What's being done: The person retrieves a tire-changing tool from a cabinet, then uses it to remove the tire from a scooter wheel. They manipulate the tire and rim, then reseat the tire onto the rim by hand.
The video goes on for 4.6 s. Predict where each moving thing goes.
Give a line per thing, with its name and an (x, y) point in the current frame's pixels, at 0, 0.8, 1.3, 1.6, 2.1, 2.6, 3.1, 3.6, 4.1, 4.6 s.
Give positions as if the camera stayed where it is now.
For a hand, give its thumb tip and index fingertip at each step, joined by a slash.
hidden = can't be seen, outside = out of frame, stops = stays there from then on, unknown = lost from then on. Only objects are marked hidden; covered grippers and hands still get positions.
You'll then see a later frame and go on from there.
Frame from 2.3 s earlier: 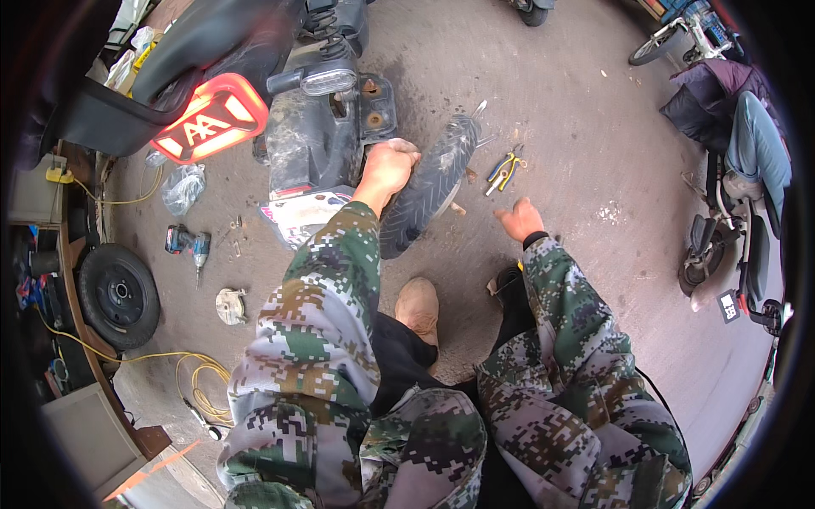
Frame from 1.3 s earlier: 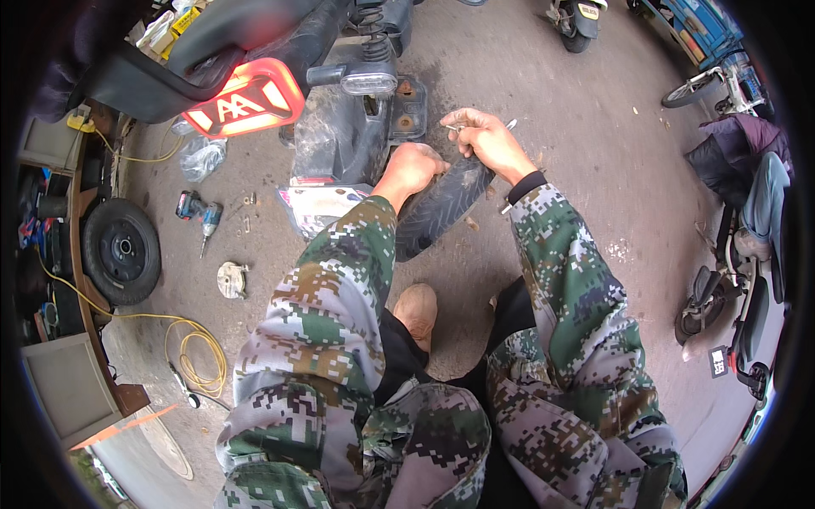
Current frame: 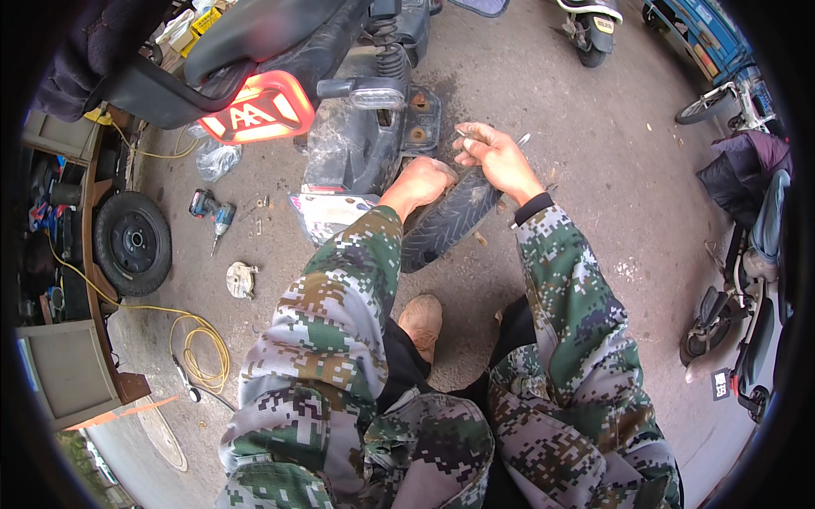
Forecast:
small metal valve core tool: (462, 136) (463, 134) (463, 133) (463, 134) (467, 136) hidden hidden hidden (447, 175) (455, 177)
left hand: (453, 181)/(455, 179) (446, 179)/(453, 183) (451, 180)/(453, 180) (454, 181)/(455, 179) (461, 176)/(457, 177) (483, 134)/(483, 148) (447, 186)/(450, 187) stops
right hand: (471, 142)/(458, 129) (471, 142)/(459, 127) (472, 142)/(460, 127) (472, 143)/(460, 127) (476, 145)/(465, 129) (485, 149)/(476, 145) (551, 224)/(555, 229) (477, 141)/(468, 133) (454, 173)/(454, 169) (461, 173)/(460, 168)

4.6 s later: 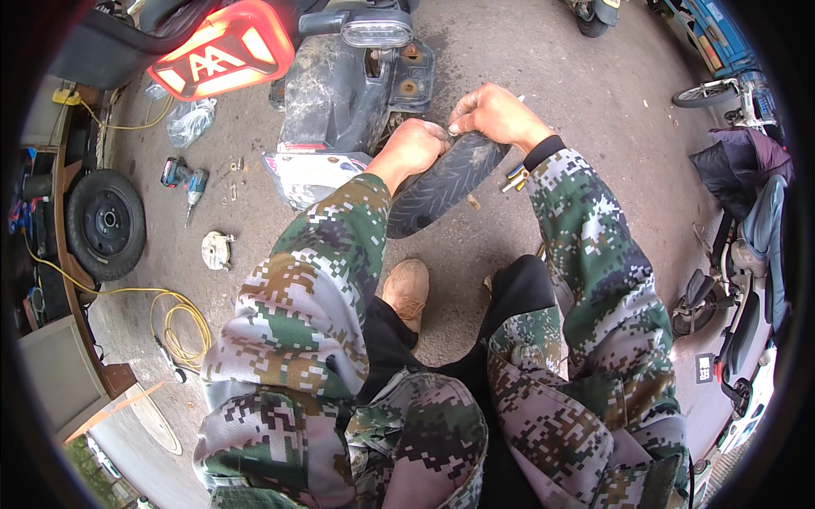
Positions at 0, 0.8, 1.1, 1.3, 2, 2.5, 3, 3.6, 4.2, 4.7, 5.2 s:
left hand: (444, 149)/(448, 144) (452, 144)/(449, 149) (446, 133)/(440, 134) (454, 148)/(450, 151) (487, 140)/(477, 139) (493, 137)/(480, 137) (496, 135)/(482, 133) (473, 152)/(471, 153) (446, 152)/(450, 152) (445, 155)/(446, 157) (444, 155)/(443, 160)
right hand: (458, 129)/(457, 124) (454, 132)/(456, 129) (445, 117)/(464, 115) (452, 133)/(465, 129) (499, 120)/(510, 119) (496, 115)/(515, 118) (502, 120)/(514, 119) (485, 140)/(480, 136) (445, 138)/(453, 135) (445, 134)/(449, 133) (453, 134)/(451, 130)

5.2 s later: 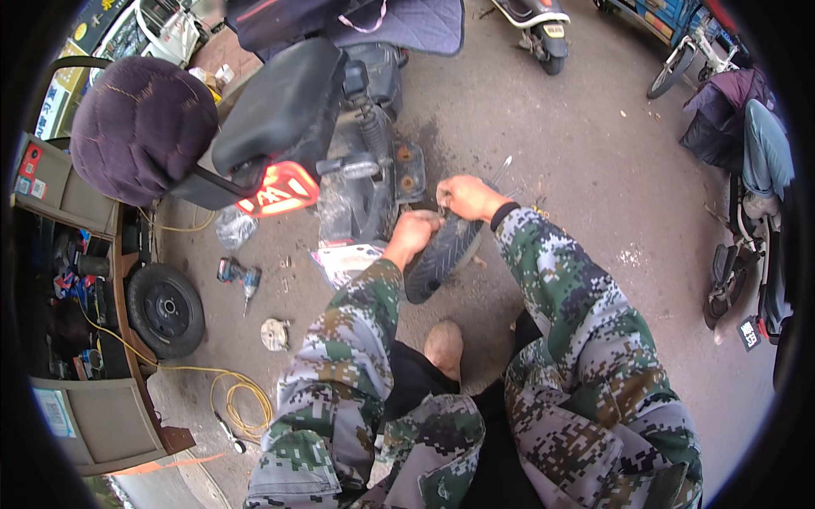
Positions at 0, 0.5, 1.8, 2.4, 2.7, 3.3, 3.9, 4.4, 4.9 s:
scooter wheel with black tire: (443, 252) (443, 252) (443, 252) (443, 252) (443, 252) (459, 202) (444, 228) stops
small metal valve core tool: hidden (445, 197) (487, 186) (489, 208) (512, 212) hidden hidden hidden hidden
left hand: (442, 222)/(442, 226) (443, 212)/(445, 212) (479, 197)/(476, 197) (488, 204)/(484, 221) (464, 184)/(466, 200) (448, 255)/(424, 210) (441, 254)/(419, 219) (438, 251)/(423, 219) (439, 241)/(416, 213)
right hand: (443, 204)/(442, 201) (443, 193)/(444, 191) (496, 173)/(487, 169) (498, 211)/(497, 198) (522, 216)/(524, 207) (565, 250)/(572, 250) (456, 224)/(430, 199) (459, 227)/(435, 205) (462, 217)/(434, 192)

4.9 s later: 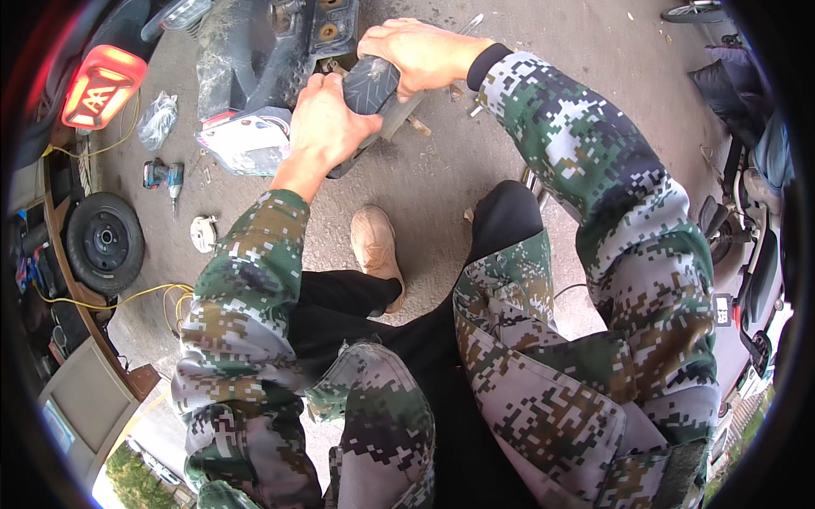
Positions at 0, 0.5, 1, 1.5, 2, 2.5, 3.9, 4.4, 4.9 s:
scooter wheel with black tire: (374, 99) (372, 110) (364, 108) (379, 114) (365, 99) (366, 106) (365, 358) (365, 358) hidden
left hand: (370, 121)/(338, 84) (372, 140)/(337, 97) (378, 120)/(324, 87) (389, 103)/(333, 72) (387, 111)/(334, 87) (406, 121)/(359, 98) (257, 257)/(261, 242) outside (166, 489)/(165, 483)
right hand: (405, 88)/(364, 55) (403, 96)/(364, 68) (393, 85)/(340, 59) (385, 91)/(355, 59) (384, 96)/(353, 61) (418, 111)/(383, 60) (510, 156)/(497, 95) (278, 469)/(286, 448) unknown

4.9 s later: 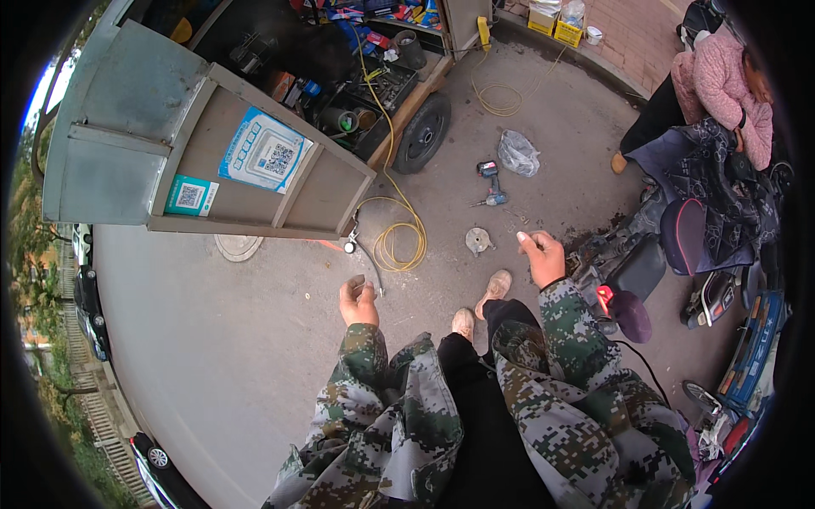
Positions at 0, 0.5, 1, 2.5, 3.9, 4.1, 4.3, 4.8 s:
tire-changing clamp tool with red knob: hidden hidden (327, 144) (370, 132) (443, 130) (466, 128) (504, 155) (433, 237)
dark work glove: hidden hidden hidden (342, 122) (437, 94) (474, 86) (526, 110) (558, 141)
long black-handled lever tool: hidden (330, 92) (330, 92) (351, 77) (348, 67) (348, 67) (348, 67) hidden
left hand: (367, 283)/(361, 277) (398, 188)/(395, 186) (339, 139)/(335, 156) (410, 131)/(420, 136) (460, 182)/(456, 196) (468, 195)/(461, 208) (475, 222)/(469, 233) (415, 301)/(415, 309)
right hand: (520, 235)/(525, 249) (497, 167)/(500, 172) (362, 100)/(362, 98) (384, 63)/(400, 62) (507, 59)/(505, 61) (570, 95)/(567, 98) (571, 114)/(575, 110) (555, 142)/(559, 146)

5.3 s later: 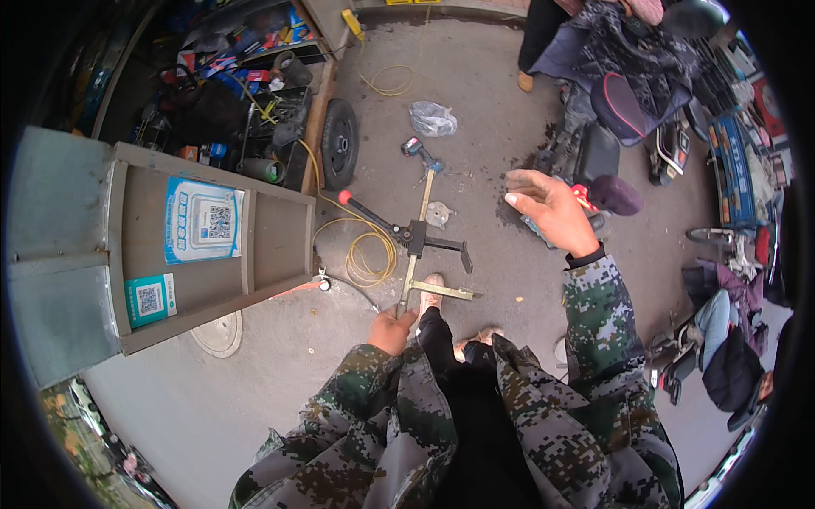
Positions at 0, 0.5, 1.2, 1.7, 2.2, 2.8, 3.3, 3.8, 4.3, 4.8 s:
tire-changing clamp tool with red knob: (416, 238) (619, 280) (681, 276) (688, 246) (691, 215) (654, 199) (638, 182) (599, 173) (595, 175) (593, 189)
left hand: (412, 310)/(408, 317) (576, 324)/(564, 320) (635, 264)/(640, 256) (654, 238)/(657, 232) (672, 217)/(674, 213) (639, 232)/(633, 231) (642, 207)/(638, 218) (605, 197)/(602, 201) (600, 199)/(598, 207) (598, 214)/(597, 220)
right hand: (506, 196)/(505, 175) (628, 331)/(627, 321) (722, 299)/(700, 287) (711, 269)/(701, 275) (705, 238)/(704, 235) (678, 202)/(680, 200) (662, 169)/(663, 164) (621, 161)/(624, 152) (609, 155)/(607, 148) (600, 170)/(598, 159)

